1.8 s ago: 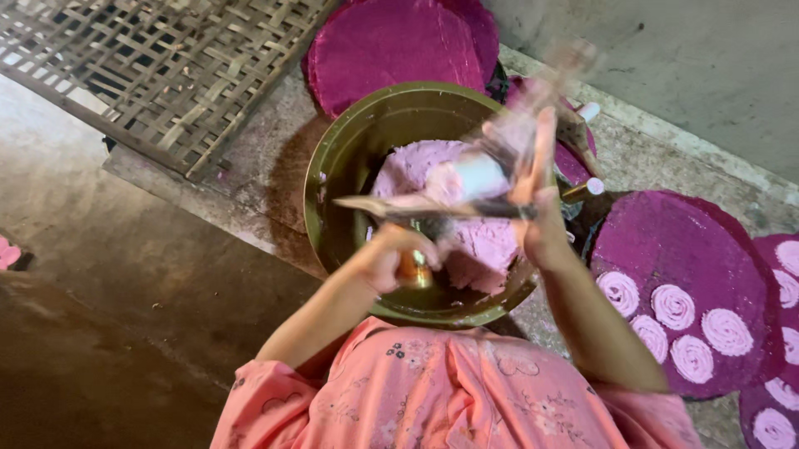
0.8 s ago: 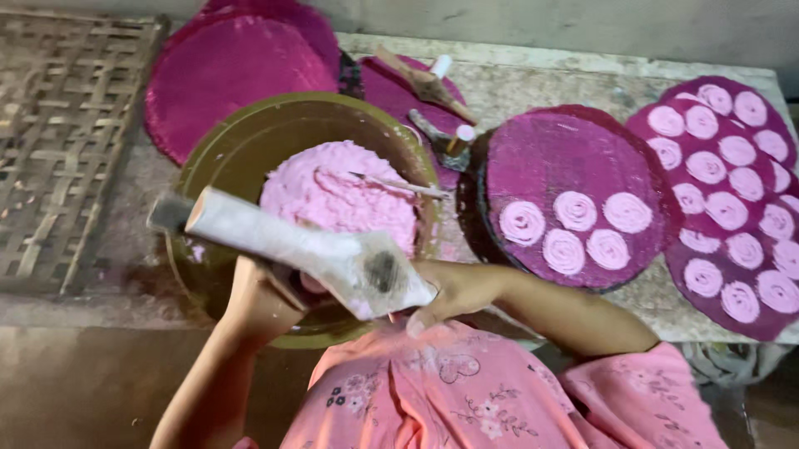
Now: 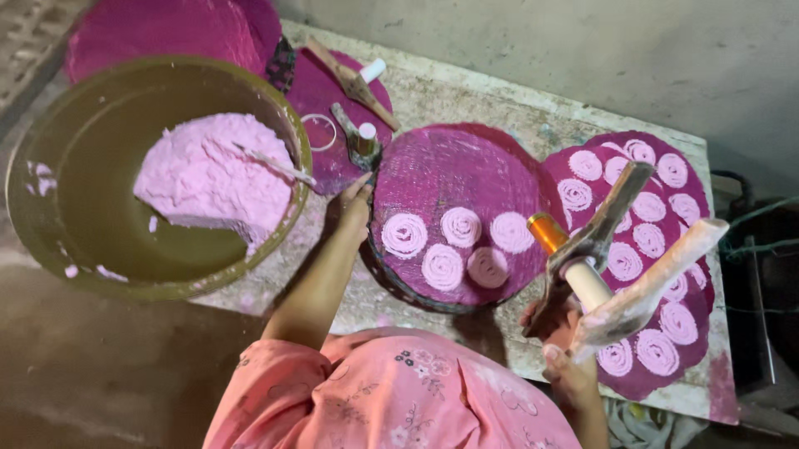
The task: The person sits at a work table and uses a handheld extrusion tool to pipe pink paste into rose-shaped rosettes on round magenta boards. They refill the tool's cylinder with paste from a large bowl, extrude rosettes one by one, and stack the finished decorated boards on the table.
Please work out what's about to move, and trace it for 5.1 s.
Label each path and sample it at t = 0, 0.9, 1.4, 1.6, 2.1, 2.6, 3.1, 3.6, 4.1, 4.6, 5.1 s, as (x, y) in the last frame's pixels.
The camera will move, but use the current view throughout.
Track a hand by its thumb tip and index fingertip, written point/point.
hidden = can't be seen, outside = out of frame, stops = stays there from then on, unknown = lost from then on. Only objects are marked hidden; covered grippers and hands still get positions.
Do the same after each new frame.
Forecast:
dark-handled press barrel with orange cylinder: (577, 256) (454, 259) (437, 241) (442, 222) (437, 212) (451, 216) (441, 233) (441, 195) (423, 185) (427, 191) (530, 182)
pale wooden plunger with white piston: (618, 314) (512, 239) (480, 224) (490, 209) (484, 198) (498, 202) (485, 218) (486, 184) (464, 175) (474, 189) (575, 183)
left hand: (375, 173)/(378, 157) (404, 178)/(434, 151) (376, 160)/(390, 155) (380, 139)/(395, 138) (372, 130)/(389, 132) (381, 136)/(402, 137) (372, 152)/(393, 155) (375, 105)/(400, 109) (356, 90)/(378, 100) (412, 218)/(414, 190) (432, 196)/(434, 184)
right hand: (551, 350)/(558, 303) (550, 266)/(506, 285) (519, 258)/(513, 298) (524, 247)/(530, 289) (519, 233)/(512, 262) (532, 233)/(534, 278) (523, 248)/(526, 299) (520, 221)/(520, 257) (490, 207)/(477, 224) (504, 219)/(478, 227) (588, 228)/(546, 216)

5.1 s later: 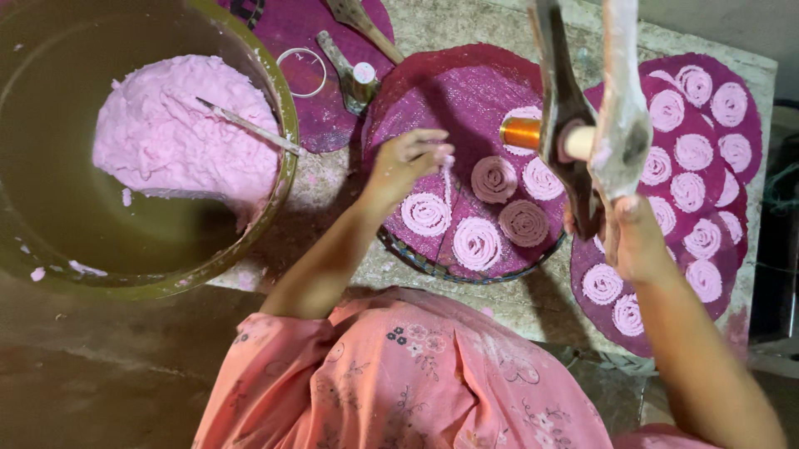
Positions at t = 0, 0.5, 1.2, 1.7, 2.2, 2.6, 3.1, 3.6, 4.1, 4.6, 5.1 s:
dark-handled press barrel with orange cylinder: (564, 137) (587, 182) (618, 204) (606, 209) (605, 207) (610, 207) (620, 193) (463, 212) (451, 193) (467, 196) (458, 206)
pale wooden plunger with white piston: (622, 141) (649, 210) (675, 236) (655, 244) (648, 241) (654, 241) (665, 223) (513, 191) (493, 177) (516, 180) (506, 190)
left hand: (444, 151)/(446, 133) (426, 169)/(436, 158) (391, 209)/(402, 190) (385, 199)/(398, 172) (410, 201)/(413, 187) (434, 232)/(434, 189) (208, 165)/(209, 132) (362, 98)/(420, 94) (362, 99)/(390, 110) (364, 97)/(402, 107) (360, 107)/(396, 118)
right hand: (634, 203)/(578, 177) (641, 266)/(569, 219) (652, 291)/(594, 246) (643, 294)/(588, 238) (635, 290)/(583, 237) (636, 290)/(587, 240) (638, 263)/(602, 224) (548, 217)/(524, 258) (522, 203)/(527, 234) (549, 212)/(552, 246) (540, 220)/(546, 254)

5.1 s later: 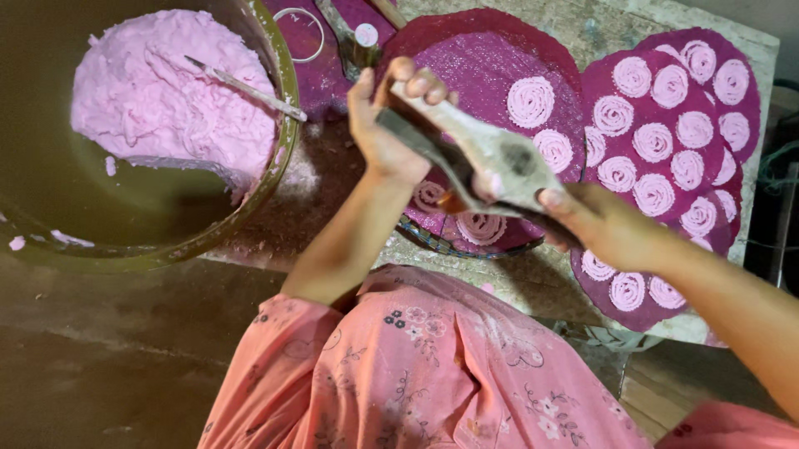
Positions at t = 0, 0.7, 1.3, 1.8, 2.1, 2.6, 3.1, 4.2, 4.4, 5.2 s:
dark-handled press barrel with orange cylinder: (464, 178) (477, 170) (457, 185) (482, 146) (484, 132) (530, 142) (575, 155) (472, 145) (457, 129) (469, 115)
pale wooden plunger with white piston: (514, 162) (522, 151) (503, 169) (528, 138) (526, 126) (572, 137) (620, 160) (512, 123) (492, 113) (510, 94)
left hand: (364, 70)/(402, 83) (385, 63)/(415, 75) (371, 86)/(395, 98) (441, 82)/(472, 97) (456, 148)/(473, 113) (399, 171)/(411, 148) (394, 185)/(411, 166) (381, 20)/(419, 50) (370, 9)/(401, 41) outside/(413, 19)
right hand: (547, 193)/(549, 230) (552, 181)/(564, 222) (533, 198)/(539, 236) (556, 175)/(539, 189) (546, 158)/(527, 169) (592, 187)/(542, 183) (633, 213)/(574, 191) (542, 147)/(531, 173) (516, 143)/(514, 152) (534, 124)/(531, 132)

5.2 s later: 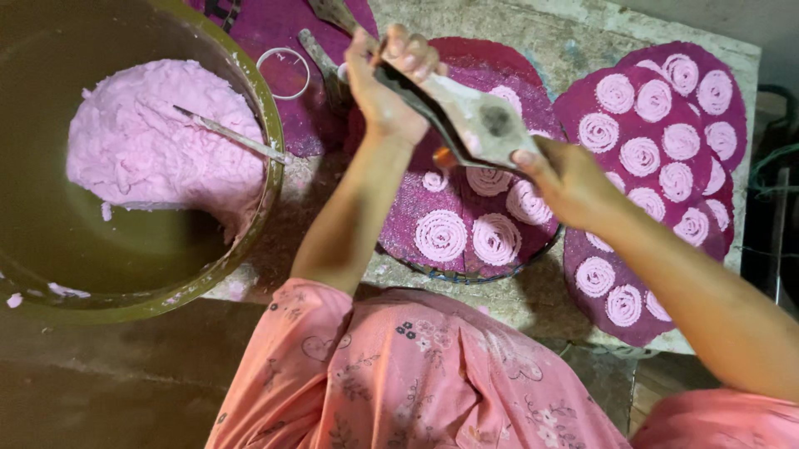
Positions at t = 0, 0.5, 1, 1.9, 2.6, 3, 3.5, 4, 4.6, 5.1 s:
dark-handled press barrel with orange cylinder: (453, 145) (465, 142) (476, 156) (492, 149) (510, 129) (542, 160) (584, 179) (588, 183) (599, 194) (601, 185)
pale wooden plunger with white piston: (492, 123) (501, 120) (512, 132) (528, 139) (544, 123) (570, 157) (612, 182) (615, 186) (625, 200) (626, 188)
left hand: (359, 29)/(392, 58) (375, 28)/(404, 51) (391, 50)/(415, 72) (423, 37)/(454, 57) (455, 145)/(467, 113) (426, 139)/(444, 129) (442, 149)/(444, 146) (443, 153)/(444, 149) (419, 144)/(429, 148) (169, 134)/(120, 97)
right hand: (517, 152)/(517, 156) (527, 146)/(526, 150) (541, 158)/(546, 169) (555, 172)/(550, 182) (556, 148)/(547, 177) (588, 197)/(551, 206) (625, 227)/(574, 227) (627, 233)/(575, 224) (632, 244)/(580, 239) (628, 240)/(582, 228)

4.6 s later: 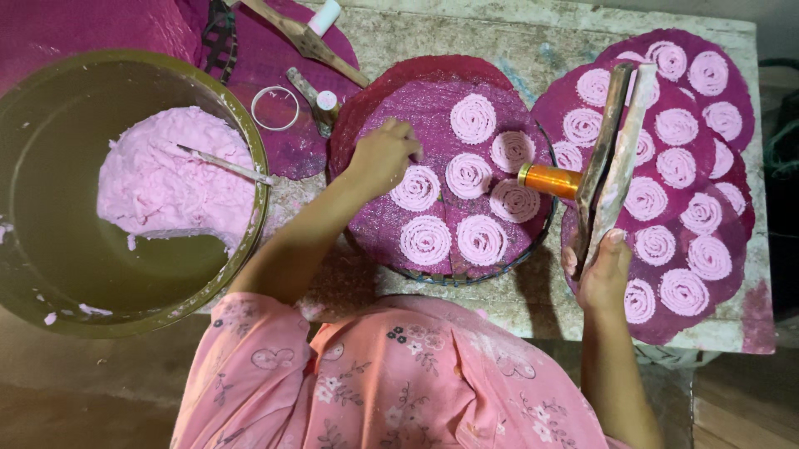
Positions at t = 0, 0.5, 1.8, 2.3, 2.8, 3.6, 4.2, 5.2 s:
dark-handled press barrel with orange cylinder: (587, 187) (588, 178) (6, 252) (101, 237) (61, 252) (50, 260) (105, 256) (101, 208)
pale wooden plunger with white piston: (614, 190) (613, 178) (175, 324) (97, 161) (39, 174) (18, 183) (100, 176) (96, 138)
thin wooden spatula: (227, 165) (227, 165) (227, 165) (227, 165) (227, 165) (243, 224) (160, 242) (90, 196)
left hand: (406, 158)/(416, 160) (179, 171)/(138, 143) (55, 288)/(99, 276) (135, 247)/(121, 223) (90, 234)/(41, 209) (84, 234)/(28, 217) (115, 241)/(80, 211) (120, 209)/(112, 184)
right hand: (625, 233)/(577, 234) (620, 229)/(577, 223) (232, 293)/(231, 268) (181, 229)/(123, 189) (246, 206)/(220, 192) (298, 222)/(286, 210) (238, 224)/(234, 220) (204, 202)/(184, 190)

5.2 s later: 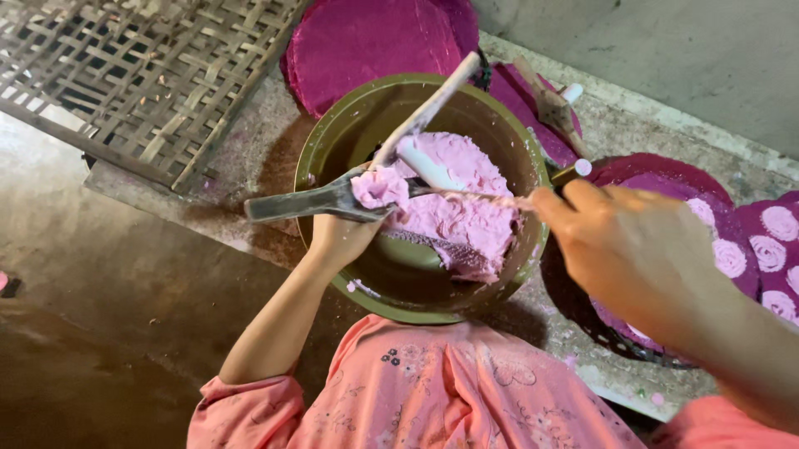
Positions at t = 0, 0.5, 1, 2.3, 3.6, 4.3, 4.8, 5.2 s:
dark-handled press barrel with orange cylinder: (372, 196) (401, 205) (391, 191) (365, 129) (399, 235) outside outside outside
pale wooden plunger with white piston: (402, 140) (444, 164) (426, 139) (385, 69) (463, 280) outside outside outside
thin wooden spatula: (474, 197) (474, 214) (479, 200) (448, 230) (494, 210) stops
round magenta mesh mat: (674, 206) (674, 206) (674, 206) (674, 206) (674, 206) (685, 271) (663, 267) (684, 255)
left hand: (391, 202)/(387, 178) (422, 221)/(413, 182) (405, 192)/(401, 171) (361, 123)/(349, 93) (354, 279)/(370, 255) (649, 198)/(667, 168) (640, 178)/(641, 169) (645, 172)/(644, 144)
right hand: (566, 231)/(534, 215) (527, 234)/(502, 210) (571, 241)/(538, 214) (462, 238)/(455, 213) (495, 345)/(457, 260) outside/(791, 395) outside (793, 422)/outside

